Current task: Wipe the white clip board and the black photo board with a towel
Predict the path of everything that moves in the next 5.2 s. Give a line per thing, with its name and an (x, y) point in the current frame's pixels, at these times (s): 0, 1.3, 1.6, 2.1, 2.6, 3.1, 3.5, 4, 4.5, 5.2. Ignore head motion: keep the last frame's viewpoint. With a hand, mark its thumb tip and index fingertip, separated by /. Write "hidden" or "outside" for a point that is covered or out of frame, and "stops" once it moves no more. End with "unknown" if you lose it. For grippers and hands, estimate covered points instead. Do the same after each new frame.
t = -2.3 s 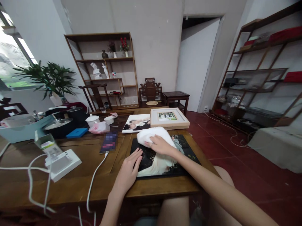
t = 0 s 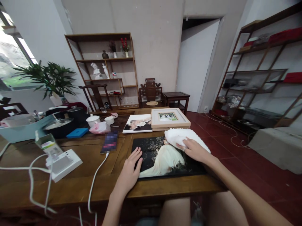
white fluffy towel: (184, 140) (176, 169) (168, 150) (170, 167) (160, 141) (174, 168) (180, 142) (166, 168) (181, 142) (181, 144)
right hand: (180, 145)/(181, 149) (173, 192)/(168, 191) (161, 167)/(163, 164) (166, 193)/(161, 190) (151, 151)/(150, 149) (180, 192)/(176, 197) (170, 147)/(168, 147) (175, 191)/(171, 192) (171, 146)/(170, 146) (169, 147)/(171, 151)

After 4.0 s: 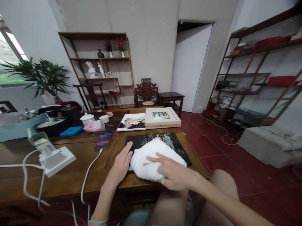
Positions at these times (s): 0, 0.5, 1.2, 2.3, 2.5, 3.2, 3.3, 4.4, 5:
white fluffy towel: (155, 161) (170, 139) (170, 141) (178, 159) (173, 139) (175, 161) (174, 146) (172, 139) (171, 137)
left hand: (131, 153)/(133, 143) (134, 153)/(137, 146) (134, 155)/(137, 150) stops
right hand: (161, 180)/(158, 182) (161, 142)/(161, 143) (159, 143)/(161, 147) (176, 172)/(181, 177) (167, 145)/(172, 148) (173, 179)/(174, 182) (168, 153)/(172, 157) (162, 144)/(166, 147) (162, 140)/(168, 145)

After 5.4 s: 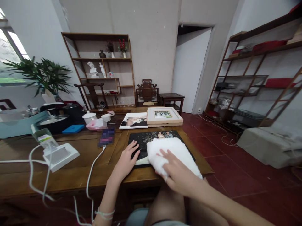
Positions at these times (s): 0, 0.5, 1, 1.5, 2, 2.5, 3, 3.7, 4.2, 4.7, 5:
white fluffy towel: (171, 157) (166, 132) (168, 160) (162, 133) (161, 148) (156, 143) (180, 139) (180, 150) (156, 151) (173, 140) (145, 135)
left hand: (140, 151)/(141, 146) (139, 151)/(141, 147) (139, 151)/(141, 146) (139, 151)/(141, 146) (138, 150)/(140, 145) (138, 150)/(141, 145) (138, 150)/(141, 145) (138, 150)/(140, 145) (134, 146)/(136, 136) (140, 150)/(142, 145) (139, 150)/(142, 146)
right hand: (164, 172)/(163, 172) (158, 136)/(163, 139) (165, 178)/(164, 179) (153, 136)/(156, 138) (153, 159)/(159, 160) (147, 153)/(148, 153) (173, 144)/(175, 148) (176, 158)/(178, 163) (148, 168)/(145, 165) (162, 142)/(165, 147) (135, 136)/(139, 139)

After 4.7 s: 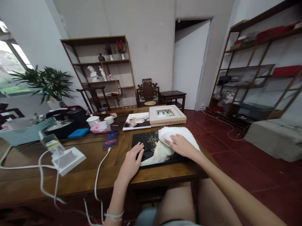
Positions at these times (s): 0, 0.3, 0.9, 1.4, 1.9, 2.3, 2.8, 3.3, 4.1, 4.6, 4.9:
white fluffy towel: (177, 138) (148, 135) (182, 132) (184, 151) (174, 133) (181, 154) (172, 138) (177, 145) (176, 155) (167, 139) (173, 162)
right hand: (166, 141)/(169, 145) (138, 137)/(142, 139) (177, 134)/(182, 140) (180, 154)/(186, 160) (169, 135)/(174, 140) (182, 172)/(186, 174) (178, 152)/(168, 150) (179, 159)/(170, 157) (180, 173)/(167, 169) (166, 153)/(158, 150) (172, 187)/(161, 181)

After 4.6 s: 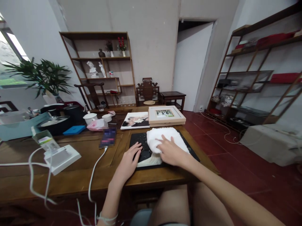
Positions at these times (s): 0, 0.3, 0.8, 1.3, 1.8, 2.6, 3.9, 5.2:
white fluffy towel: (166, 141) (171, 165) (158, 135) (173, 149) (156, 146) (158, 134) (177, 134) (172, 144)
left hand: (141, 152)/(145, 148) (141, 152)/(144, 148) (140, 151)/(145, 148) (141, 151)/(145, 148) (137, 149)/(137, 136) (141, 151)/(144, 148) stops
right hand: (164, 155)/(156, 151) (170, 190)/(159, 184) (154, 147)/(147, 143) (174, 165)/(166, 162) (154, 163)/(145, 160) (155, 142)/(151, 142) (179, 141)/(176, 143) (172, 159)/(164, 158)

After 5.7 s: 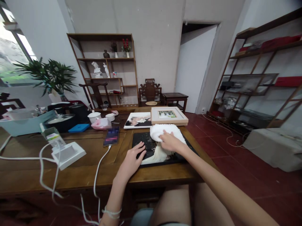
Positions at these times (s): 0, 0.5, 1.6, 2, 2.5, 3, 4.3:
white fluffy towel: (167, 134) (171, 160) (180, 141) (151, 134) (179, 132) (190, 157) (174, 132)
right hand: (164, 143)/(159, 142) (172, 181)/(161, 178) (185, 151)/(181, 154) (149, 138)/(146, 139) (179, 138)/(176, 140) (199, 177)/(190, 178) (177, 141)/(172, 142)

